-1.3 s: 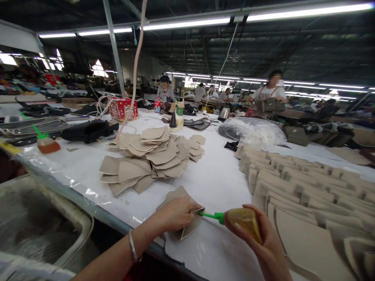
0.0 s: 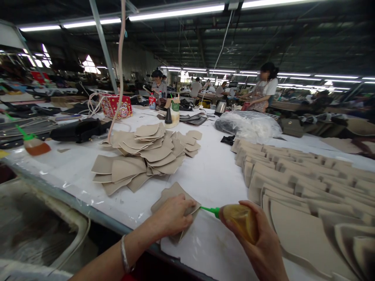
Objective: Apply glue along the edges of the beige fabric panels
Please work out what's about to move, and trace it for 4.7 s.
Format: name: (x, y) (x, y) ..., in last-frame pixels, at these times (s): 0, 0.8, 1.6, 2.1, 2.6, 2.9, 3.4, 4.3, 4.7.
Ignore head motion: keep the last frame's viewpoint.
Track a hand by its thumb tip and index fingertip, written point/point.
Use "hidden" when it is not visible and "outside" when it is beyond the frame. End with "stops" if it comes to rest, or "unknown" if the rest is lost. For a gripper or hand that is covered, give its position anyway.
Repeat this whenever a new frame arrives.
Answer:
glue squeeze bottle with green nozzle: (237, 220) (232, 227) (231, 232) (227, 241) (230, 231) (238, 219) (239, 221) (237, 226) (237, 234)
right hand: (232, 217)/(240, 204) (230, 220)/(235, 209) (228, 232)/(233, 218) (226, 237)/(232, 219) (230, 225)/(235, 211) (233, 218)/(242, 204) (233, 218)/(242, 205) (233, 221)/(241, 212) (240, 225)/(231, 220)

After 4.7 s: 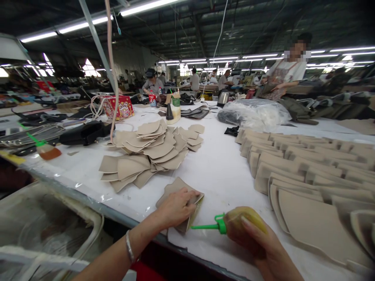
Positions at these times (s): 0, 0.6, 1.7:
glue squeeze bottle with green nozzle: (241, 225) (258, 221) (235, 227)
left hand: (193, 204)/(202, 195) (182, 196)/(180, 190) (189, 210)/(190, 204)
right hand: (244, 216)/(236, 212) (261, 216)/(253, 207) (235, 219)/(239, 208)

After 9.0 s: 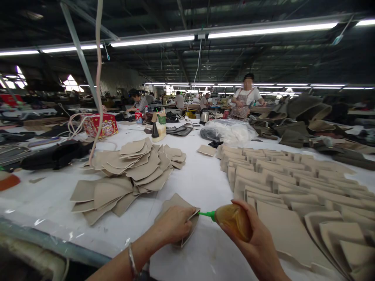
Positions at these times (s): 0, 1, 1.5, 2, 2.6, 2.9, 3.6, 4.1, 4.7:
glue squeeze bottle with green nozzle: (231, 220) (233, 219) (231, 225) (233, 227) (230, 239) (230, 244) (231, 238) (232, 236) (234, 224)
right hand: (224, 222)/(233, 203) (226, 220)/(234, 205) (227, 221)/(233, 207) (227, 229)/(233, 214) (228, 241)/(232, 223) (228, 243)/(232, 224) (229, 235)/(233, 218) (229, 237)/(233, 218) (230, 224)/(236, 208)

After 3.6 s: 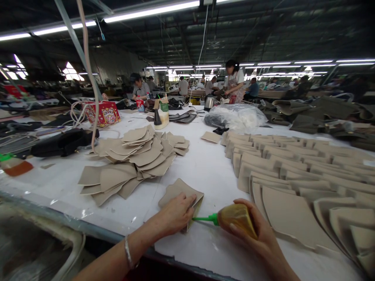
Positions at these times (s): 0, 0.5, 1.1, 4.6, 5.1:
glue squeeze bottle with green nozzle: (234, 220) (236, 219) (238, 207) hidden hidden
small stack of beige fabric panels: (181, 201) (181, 201) (181, 201) (189, 171) (187, 167)
left hand: (192, 207)/(198, 199) (192, 206)/(198, 198) (192, 206)/(200, 197) (196, 189)/(204, 180) (182, 203)/(188, 194)
right hand: (233, 218)/(237, 202) (233, 219)/(237, 202) (234, 207)/(240, 193) unknown

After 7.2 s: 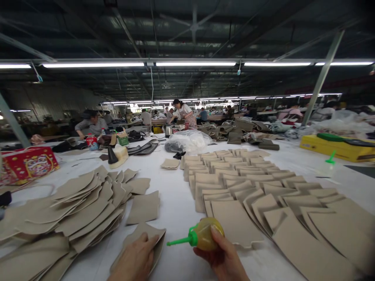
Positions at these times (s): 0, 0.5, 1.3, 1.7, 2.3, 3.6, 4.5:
glue squeeze bottle with green nozzle: (206, 235) (196, 234) (186, 236) (189, 238) (190, 231) (189, 251) (190, 253)
right hand: (212, 226)/(204, 222) (196, 235)/(201, 217) (179, 240)/(187, 218) (182, 238)/(190, 218) (183, 232)/(192, 217) (183, 254)/(191, 233) (184, 257)/(192, 235)

